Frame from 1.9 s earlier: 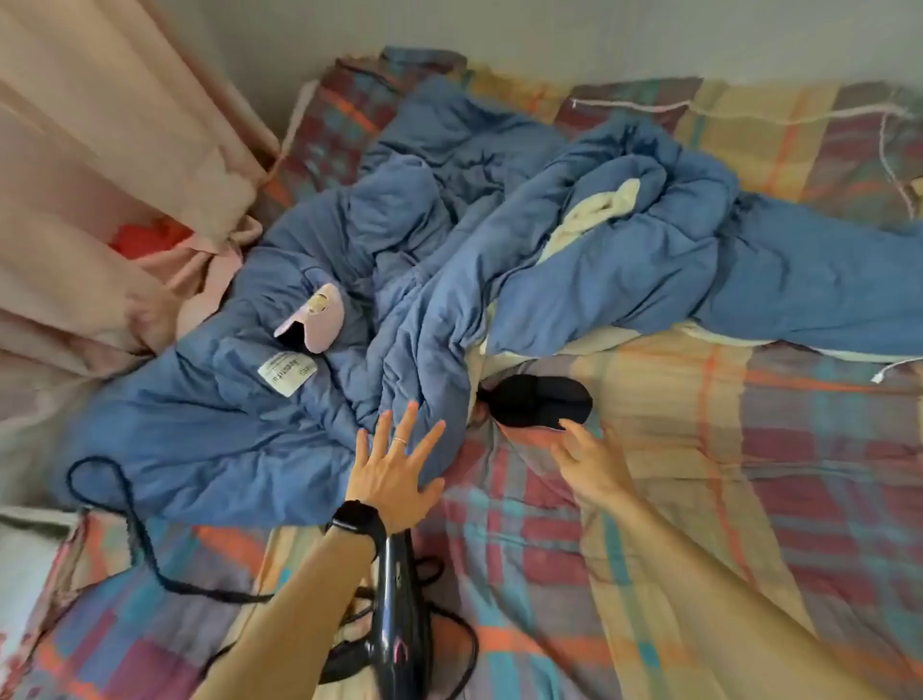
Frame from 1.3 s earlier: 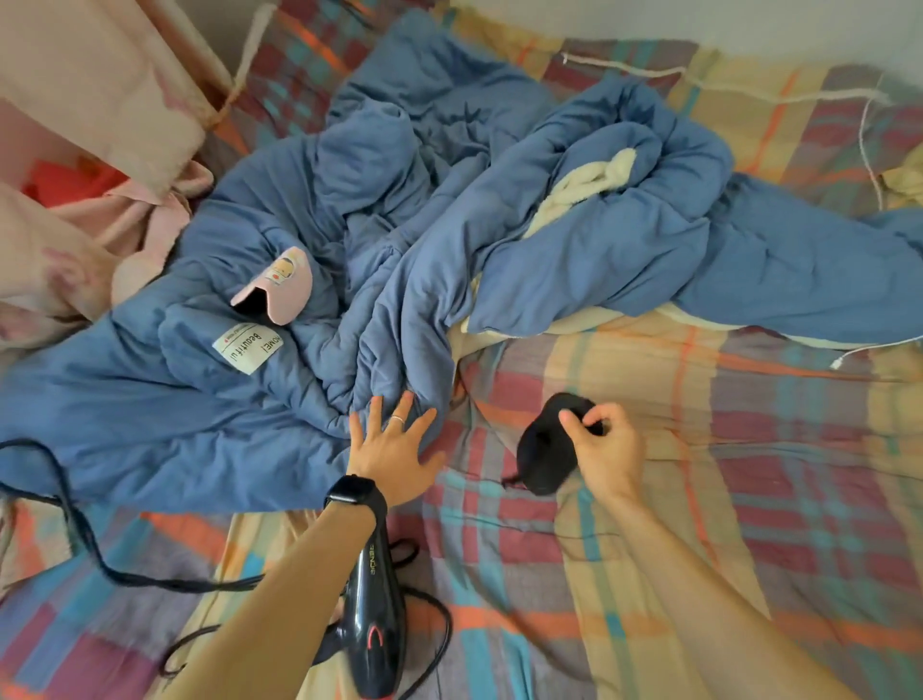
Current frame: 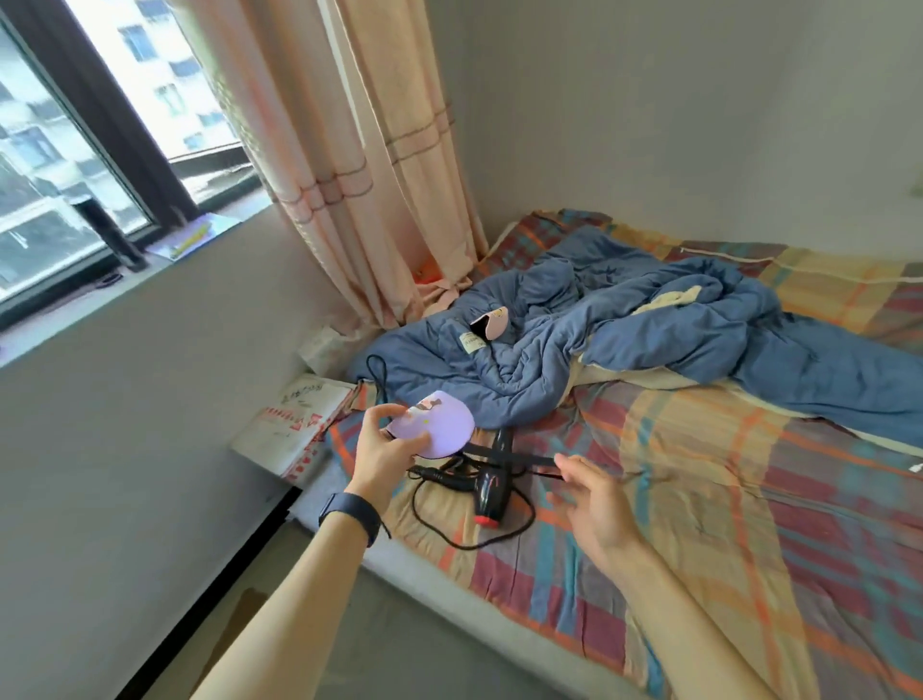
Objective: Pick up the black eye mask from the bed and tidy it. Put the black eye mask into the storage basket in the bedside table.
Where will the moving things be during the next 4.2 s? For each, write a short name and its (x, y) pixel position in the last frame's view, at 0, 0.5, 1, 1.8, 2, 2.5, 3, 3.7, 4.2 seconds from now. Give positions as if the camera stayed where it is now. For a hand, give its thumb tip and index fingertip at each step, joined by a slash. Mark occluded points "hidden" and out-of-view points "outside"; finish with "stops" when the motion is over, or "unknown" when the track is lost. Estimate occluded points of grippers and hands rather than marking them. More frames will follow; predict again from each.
black and lavender eye mask: (438, 426) (432, 439) (486, 460) (498, 437) (514, 457) (644, 532) outside hidden hidden
left hand: (432, 443)/(410, 417) (416, 467)/(418, 432) (475, 449)/(487, 431) (477, 448)/(473, 437) (493, 465)/(486, 454) (620, 540)/(606, 526) outside unknown
right hand: (551, 461)/(566, 482) (526, 458)/(519, 421) (509, 425)/(496, 434) (552, 457)/(557, 470) (546, 475)/(572, 495) (679, 554)/(685, 556) outside unknown

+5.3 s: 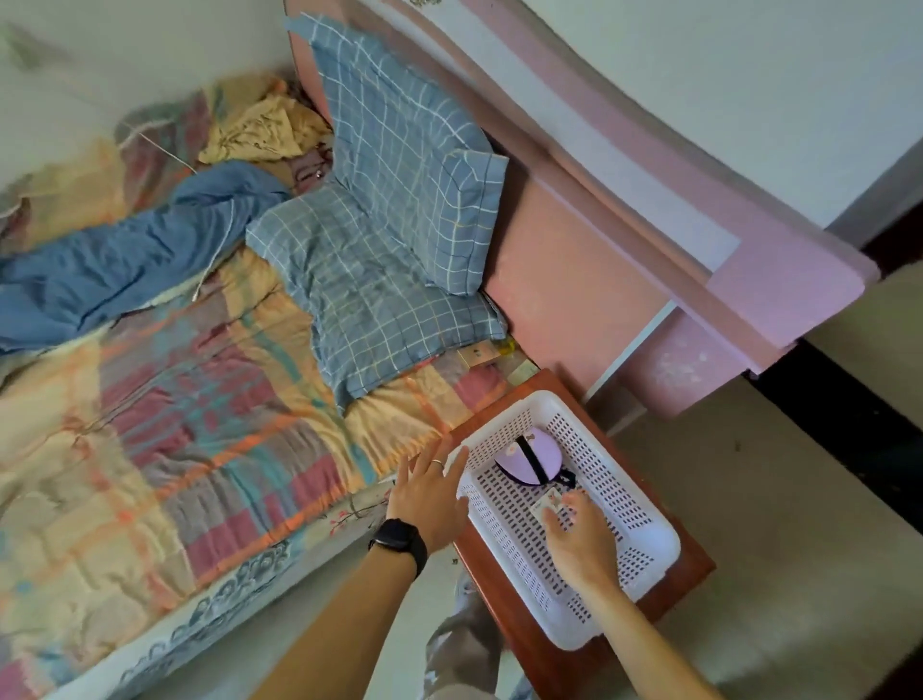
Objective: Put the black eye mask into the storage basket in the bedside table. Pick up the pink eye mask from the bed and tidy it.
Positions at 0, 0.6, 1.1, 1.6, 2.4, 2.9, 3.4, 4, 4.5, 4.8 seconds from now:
left hand: (465, 490)/(464, 439) outside unknown
right hand: (541, 506)/(555, 498) outside unknown

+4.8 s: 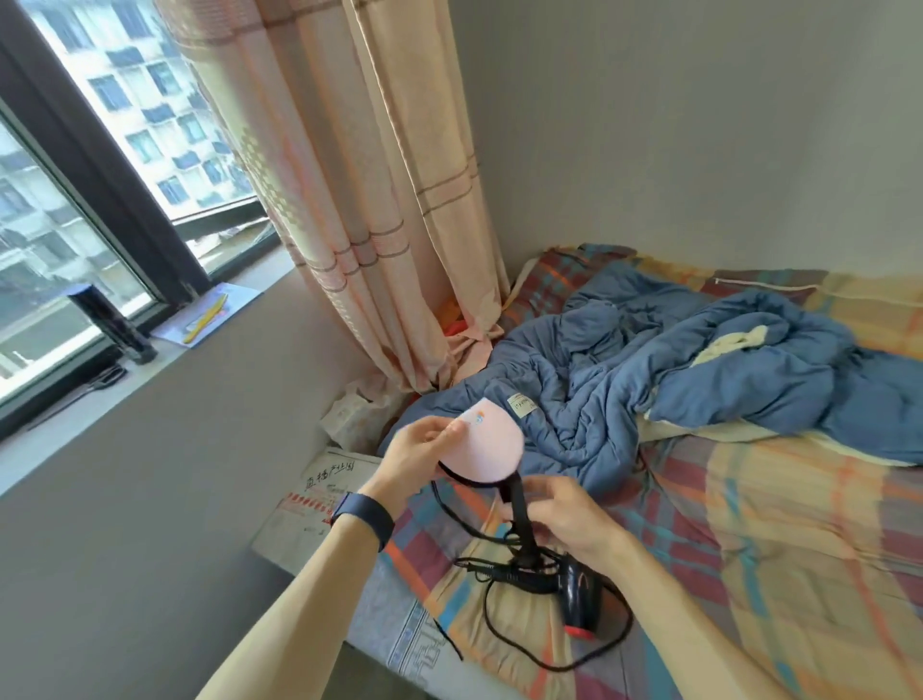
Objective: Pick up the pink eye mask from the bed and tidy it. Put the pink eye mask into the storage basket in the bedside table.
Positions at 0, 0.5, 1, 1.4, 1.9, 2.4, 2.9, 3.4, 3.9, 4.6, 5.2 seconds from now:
pink eye mask: (483, 443) (466, 411) (471, 413) (478, 429) (486, 443) (526, 429) (520, 404) (510, 383) (545, 440) outside hidden
left hand: (463, 423)/(464, 434) (445, 400)/(443, 401) (452, 405)/(449, 405) (464, 416)/(462, 420) (471, 435)/(471, 436) (520, 411)/(521, 413) (514, 373)/(513, 386) (491, 370)/(492, 373) (533, 423)/(522, 405) outside unknown
right hand: (504, 516)/(498, 508) (599, 457)/(594, 450) (599, 414)/(585, 396) (587, 422)/(593, 430) (603, 417)/(592, 409) (550, 389)/(541, 401) (547, 398)/(538, 415) (566, 380)/(555, 370) (580, 445)/(584, 445) outside unknown

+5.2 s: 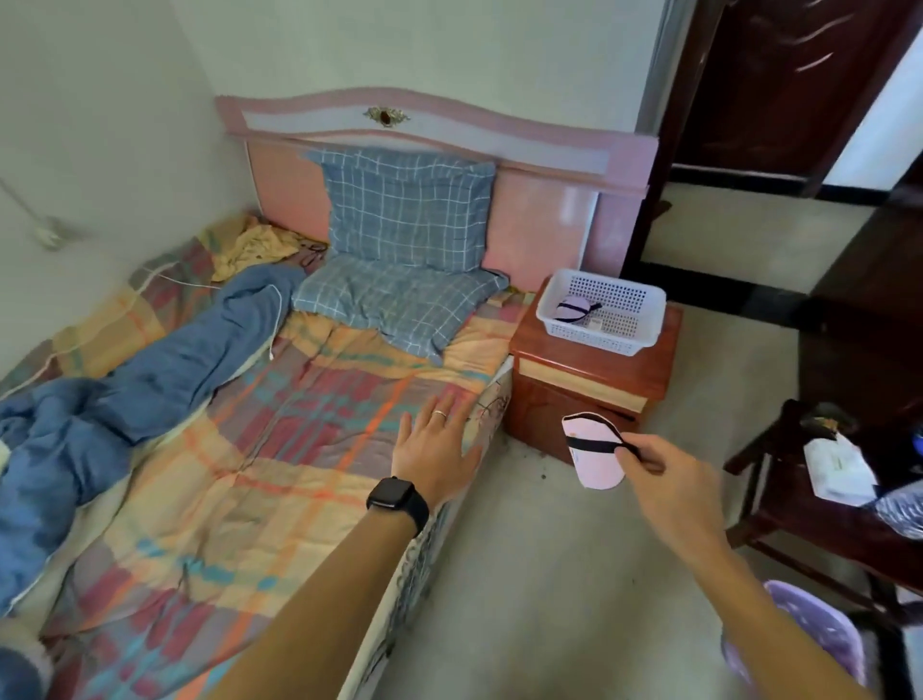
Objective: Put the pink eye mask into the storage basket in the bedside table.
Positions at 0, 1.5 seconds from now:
pink eye mask: (594, 449) (603, 313)
left hand: (482, 433)/(470, 389) (575, 312)/(545, 299)
right hand: (624, 455)/(617, 439) (624, 314)/(626, 317)

